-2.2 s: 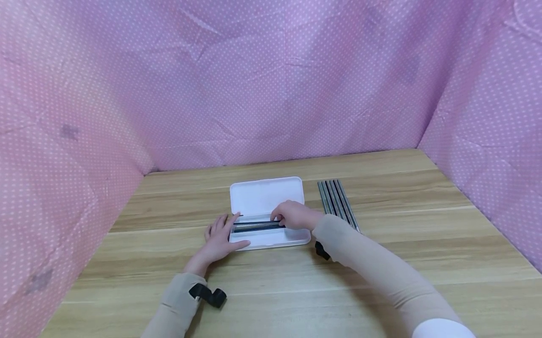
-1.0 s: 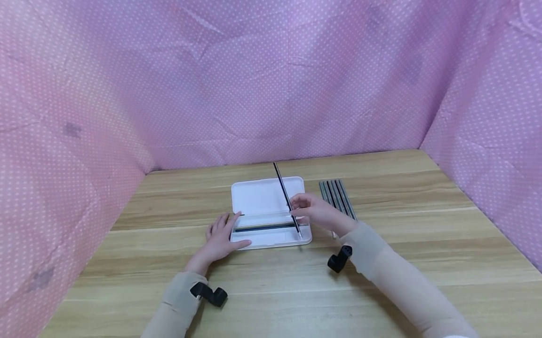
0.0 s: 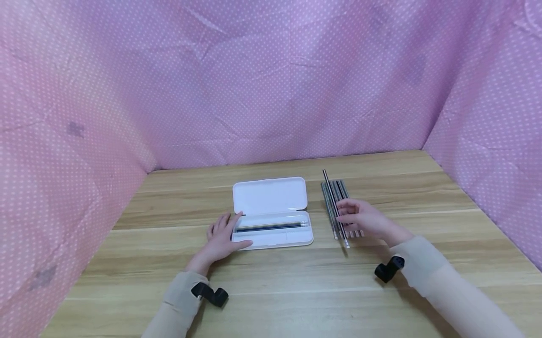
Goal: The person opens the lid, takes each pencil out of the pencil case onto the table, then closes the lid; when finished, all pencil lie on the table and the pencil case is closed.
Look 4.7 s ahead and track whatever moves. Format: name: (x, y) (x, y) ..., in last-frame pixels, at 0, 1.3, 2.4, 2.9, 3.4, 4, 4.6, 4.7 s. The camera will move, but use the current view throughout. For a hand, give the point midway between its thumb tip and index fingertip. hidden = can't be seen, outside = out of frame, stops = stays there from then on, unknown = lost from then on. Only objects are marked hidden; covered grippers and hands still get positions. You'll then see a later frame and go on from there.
black and yellow striped pencil: (336, 208) (364, 207) (357, 207) stops
right hand: (337, 214) (364, 211) (358, 209) (358, 209) (349, 206) (315, 211) (281, 216) (278, 216)

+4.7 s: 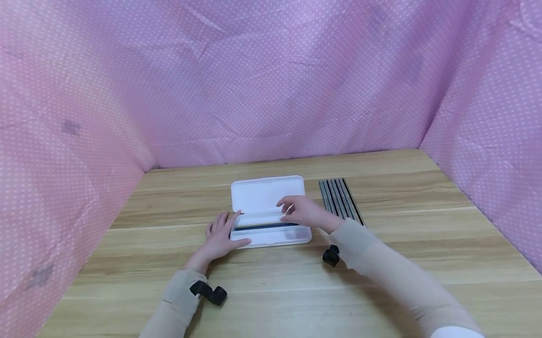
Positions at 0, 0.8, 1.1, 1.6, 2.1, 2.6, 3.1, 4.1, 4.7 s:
dark blue striped pencil: (269, 226) (269, 226) (269, 226) (270, 226) (270, 226) (270, 217) (277, 206) (332, 198) (362, 197)
right hand: (277, 215) (267, 226) (268, 227) (268, 228) (267, 228) (267, 221) (276, 210) (332, 202) (360, 196)

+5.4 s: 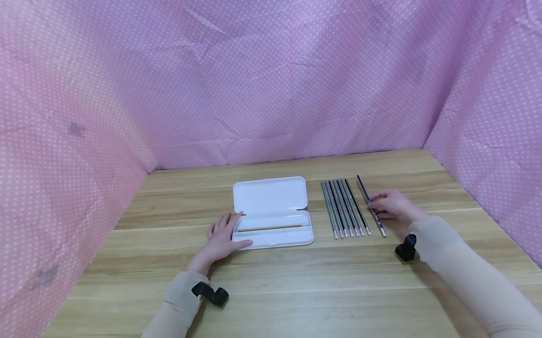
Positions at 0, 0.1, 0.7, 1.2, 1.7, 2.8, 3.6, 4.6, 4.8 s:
right hand: (369, 203) (369, 204) (363, 207) (361, 206) (361, 206) (332, 207) (294, 212) (270, 227) (270, 227)

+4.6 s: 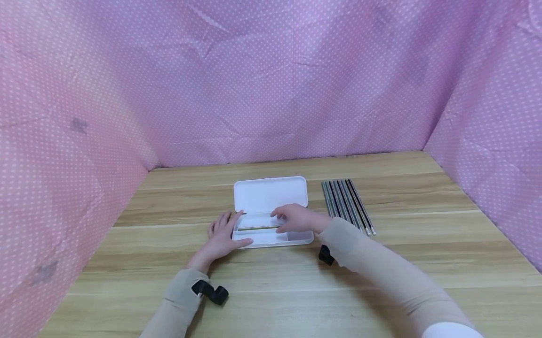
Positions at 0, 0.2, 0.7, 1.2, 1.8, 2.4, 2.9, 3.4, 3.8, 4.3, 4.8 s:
yellow pencil: (273, 228) (273, 228) (273, 228) (273, 228) (272, 227) (270, 226) (270, 223) (288, 220) (306, 221) (330, 217) (351, 205)
right hand: (271, 226) (271, 226) (271, 228) (271, 228) (271, 230) (268, 229) (269, 228) (284, 222) (302, 222) (328, 218) (348, 205)

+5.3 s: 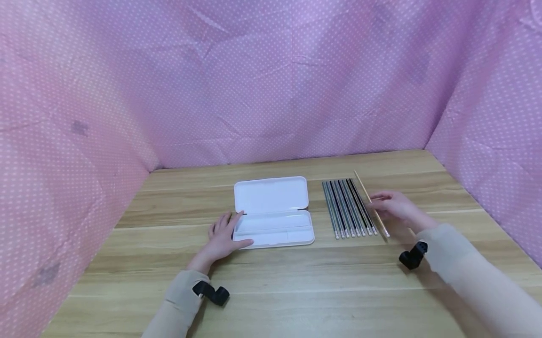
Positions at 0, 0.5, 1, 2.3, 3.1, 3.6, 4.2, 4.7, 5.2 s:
right hand: (369, 203) (377, 209) (374, 208) (367, 204) (353, 201) (333, 206) (304, 216) (282, 221) (274, 228)

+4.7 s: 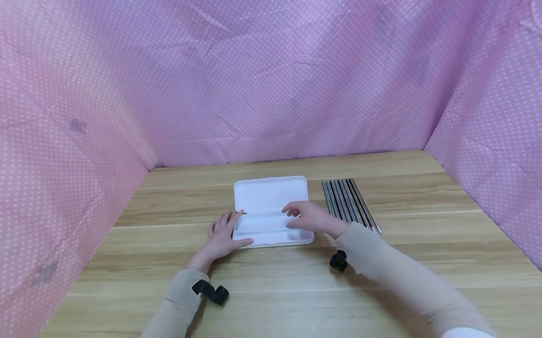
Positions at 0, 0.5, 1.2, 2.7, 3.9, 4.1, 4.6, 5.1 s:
teal striped pencil: hidden hidden hidden (270, 226) (285, 213) (292, 217) (331, 215) (368, 204)
right hand: (282, 221) (274, 227) (273, 231) (271, 227) (287, 220) (293, 222) (329, 217) (366, 206)

